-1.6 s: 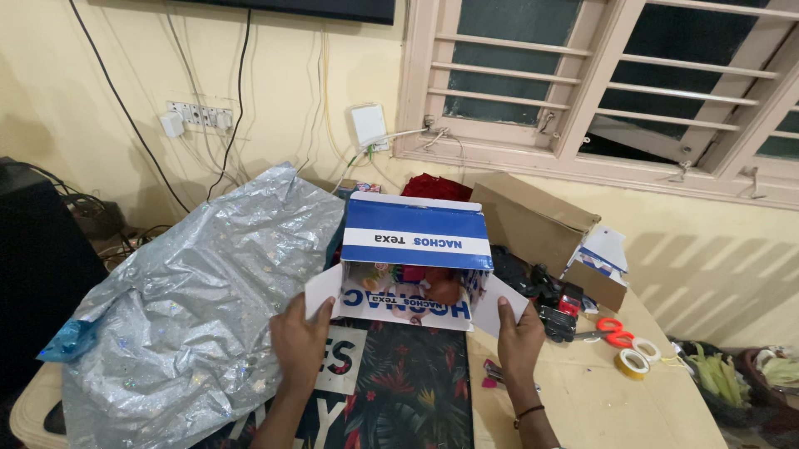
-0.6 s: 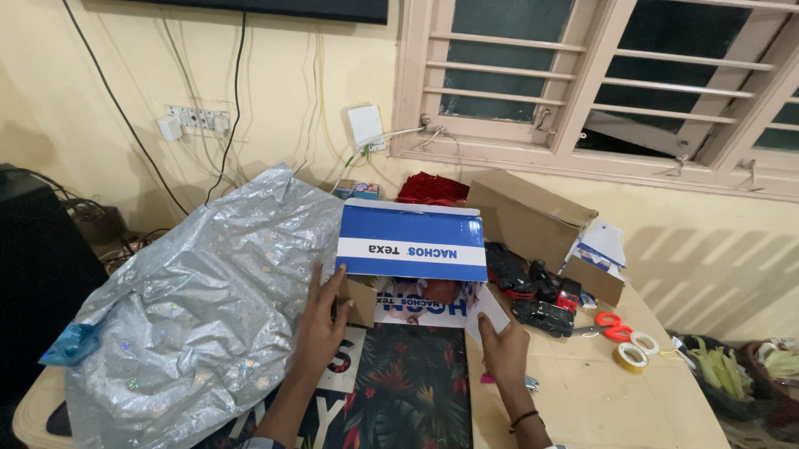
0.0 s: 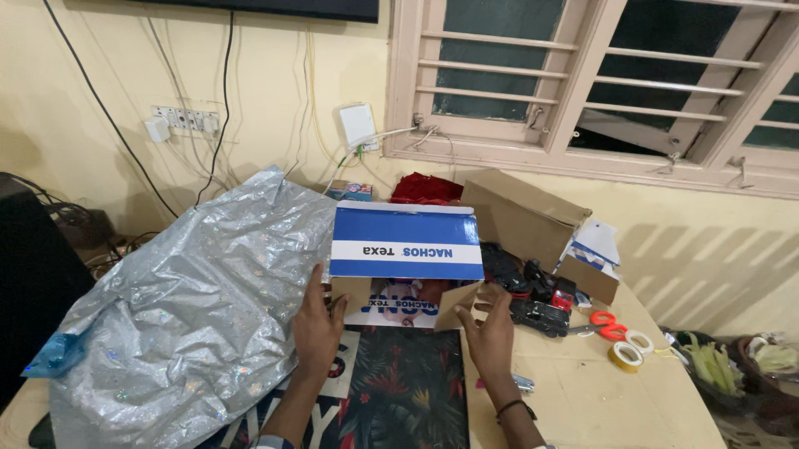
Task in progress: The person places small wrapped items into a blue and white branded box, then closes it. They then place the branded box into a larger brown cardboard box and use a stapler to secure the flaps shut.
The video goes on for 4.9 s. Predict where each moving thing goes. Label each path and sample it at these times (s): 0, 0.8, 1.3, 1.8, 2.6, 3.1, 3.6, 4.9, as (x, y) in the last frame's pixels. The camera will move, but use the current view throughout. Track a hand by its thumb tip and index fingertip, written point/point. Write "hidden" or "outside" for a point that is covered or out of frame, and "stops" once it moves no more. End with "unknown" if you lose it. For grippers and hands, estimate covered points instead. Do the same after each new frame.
brown cardboard box with blue and white branded interior: (406, 268) (406, 267) (408, 286) (404, 292) (402, 275) (399, 257) (380, 266) (383, 267)
left hand: (347, 294)/(319, 265) (350, 292)/(325, 233) (341, 288)/(340, 279) (336, 315)/(337, 279) (342, 321)/(325, 272) (340, 291)/(300, 256) (324, 278)/(283, 240) (307, 256)/(311, 238)
right hand: (458, 307)/(488, 287) (459, 308)/(479, 287) (460, 310)/(475, 285) (487, 307)/(476, 313) (453, 317)/(479, 294) (450, 299)/(479, 259) (445, 272)/(447, 243) (457, 250)/(462, 238)

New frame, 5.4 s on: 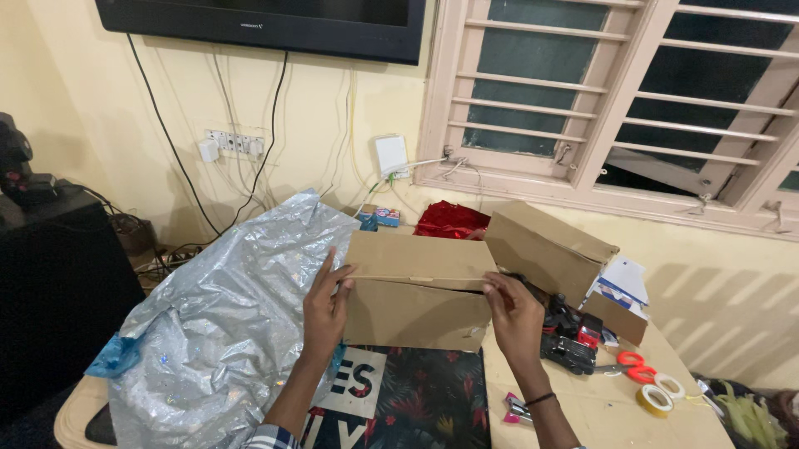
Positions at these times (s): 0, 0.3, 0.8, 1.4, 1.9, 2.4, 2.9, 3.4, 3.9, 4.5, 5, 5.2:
small pink and silver stapler: (518, 408) (518, 408) (518, 408) (518, 408) (518, 408) (529, 379) (527, 319) (513, 326) (516, 308) (497, 282) (492, 298) (489, 299)
left hand: (350, 281)/(352, 266) (350, 282)/(349, 268) (375, 283)/(374, 268) (446, 288)/(449, 270) (446, 285)/(447, 271) (449, 295)/(438, 272) (449, 293)/(437, 270) (446, 288)/(444, 276) (446, 289)/(444, 271) (439, 287)/(442, 272) (418, 277)/(420, 254) (368, 268)/(364, 255)
right hand: (486, 285)/(489, 275) (483, 304)/(496, 270) (486, 292)/(488, 282) (482, 292)/(488, 283) (530, 424)/(533, 382) (518, 387)/(526, 373) (517, 325)/(515, 318) (503, 330)/(502, 325) (501, 312)/(497, 313) (476, 296)/(485, 281) (471, 316)/(477, 299) (471, 320)/(476, 299)

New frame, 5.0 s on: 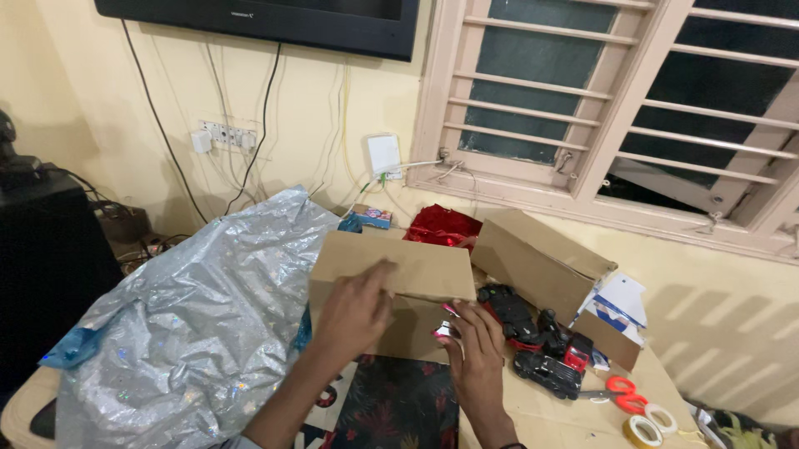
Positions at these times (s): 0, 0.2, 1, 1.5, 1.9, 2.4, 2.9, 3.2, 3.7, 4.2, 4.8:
small pink and silver stapler: (448, 326) (448, 325) (446, 327) (411, 325) (341, 309) (333, 301) (320, 300) (321, 301) (332, 302) (331, 300) (352, 305)
left hand: (388, 293)/(393, 267) (337, 279)/(336, 265) (327, 299)/(328, 277) (329, 303)/(328, 277) (313, 302)/(322, 279) (318, 304)/(323, 284) (317, 305)/(320, 283) (320, 312)/(318, 279) (327, 317)/(321, 285) (325, 314)/(318, 283) (326, 320)/(318, 282)
right hand: (444, 337)/(450, 319) (444, 341)/(450, 319) (445, 339)/(452, 322) (407, 339)/(416, 319) (337, 327)/(340, 301) (332, 320)/(337, 283) (327, 321)/(330, 297) (327, 317)/(332, 297) (333, 320)/(338, 298) (329, 318)/(336, 294) (357, 330)/(345, 303)

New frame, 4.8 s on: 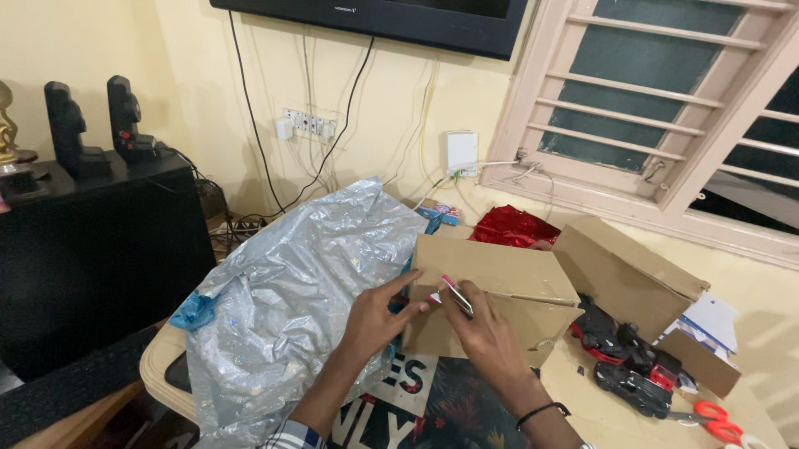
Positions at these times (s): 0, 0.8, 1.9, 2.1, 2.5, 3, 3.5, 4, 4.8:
small pink and silver stapler: (454, 296) (489, 330) (602, 351) (606, 331) (612, 321) (586, 300) (571, 309) (558, 308) (552, 310)
left hand: (427, 307)/(419, 270) (476, 328)/(475, 313) (525, 368)/(511, 350) (537, 319)/(538, 292) (544, 308)/(541, 295) (544, 306)/(543, 293) (548, 310)/(546, 295) (553, 322)/(546, 289) (549, 314)/(536, 301)
right hand: (455, 320)/(446, 292) (503, 328)/(486, 323) (608, 351)/(590, 331) (607, 342)/(605, 319) (584, 340)/(586, 318) (571, 323)/(565, 309) (573, 324)/(573, 290) (569, 322)/(558, 298) (568, 319)/(555, 302)

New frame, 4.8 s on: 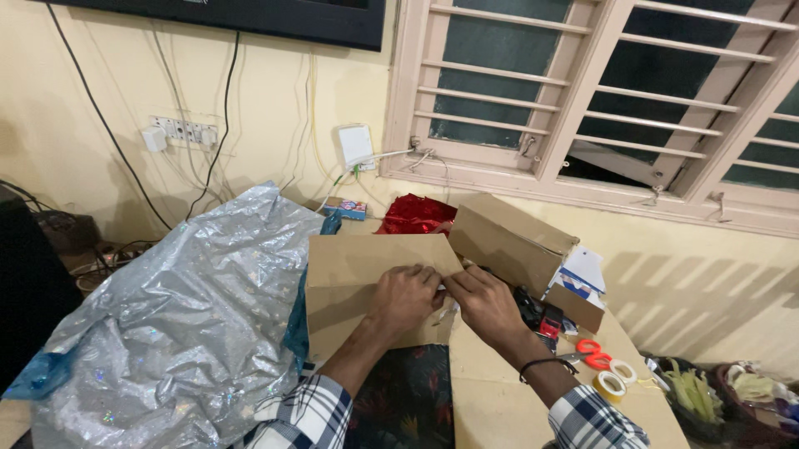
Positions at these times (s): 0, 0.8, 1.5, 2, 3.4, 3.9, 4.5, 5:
small pink and silver stapler: (443, 291) (522, 305) (467, 330) (472, 329) (464, 307) (464, 306) (466, 309) (486, 338)
left hand: (444, 294)/(431, 284) (440, 290)/(440, 282) (453, 298)/(469, 276) (451, 299)/(463, 284) (463, 289)/(469, 276) (449, 314)/(455, 289) (446, 313)/(463, 291) (445, 304)/(461, 288)
right hand: (458, 296)/(445, 282) (511, 318)/(520, 297) (466, 342)/(478, 321) (468, 337)/(482, 329) (456, 312)/(465, 293) (455, 310)/(466, 298) (456, 314)/(467, 299) (480, 345)/(485, 328)

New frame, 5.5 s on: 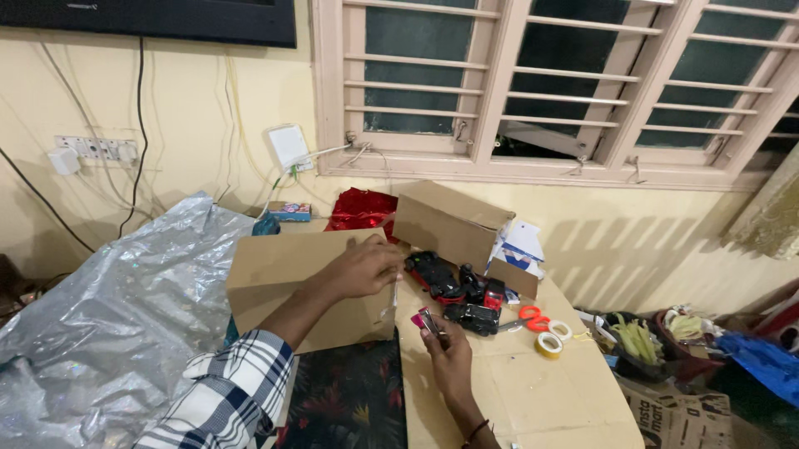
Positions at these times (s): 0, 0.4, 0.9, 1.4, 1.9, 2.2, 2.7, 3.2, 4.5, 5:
brown cardboard box with blue and white branded interior: (312, 292) (311, 294) (313, 290) (315, 293) (317, 292) (317, 294) (318, 289) (322, 293) (321, 295) (329, 289)
small pink and silver stapler: (429, 326) (426, 329) (420, 328) (405, 313) (405, 311) (407, 310) (409, 318) (457, 324) (330, 296) (340, 299)
left hand: (396, 281)/(395, 274) (383, 293)/(408, 287) (386, 289)/(390, 294) (397, 306)/(405, 290) (382, 319)/(406, 291) (399, 302)/(398, 290) (380, 315)/(418, 285) (357, 283)/(356, 254) (257, 314)/(228, 279) (278, 299)/(273, 292)
right hand: (426, 332)/(431, 318) (425, 335)/(432, 317) (420, 333)/(425, 324) (399, 315)/(406, 307) (398, 311)/(405, 301) (400, 310)/(407, 300) (407, 327)/(416, 314) (441, 327)/(442, 329) (328, 303)/(324, 274) (348, 305)/(337, 289)

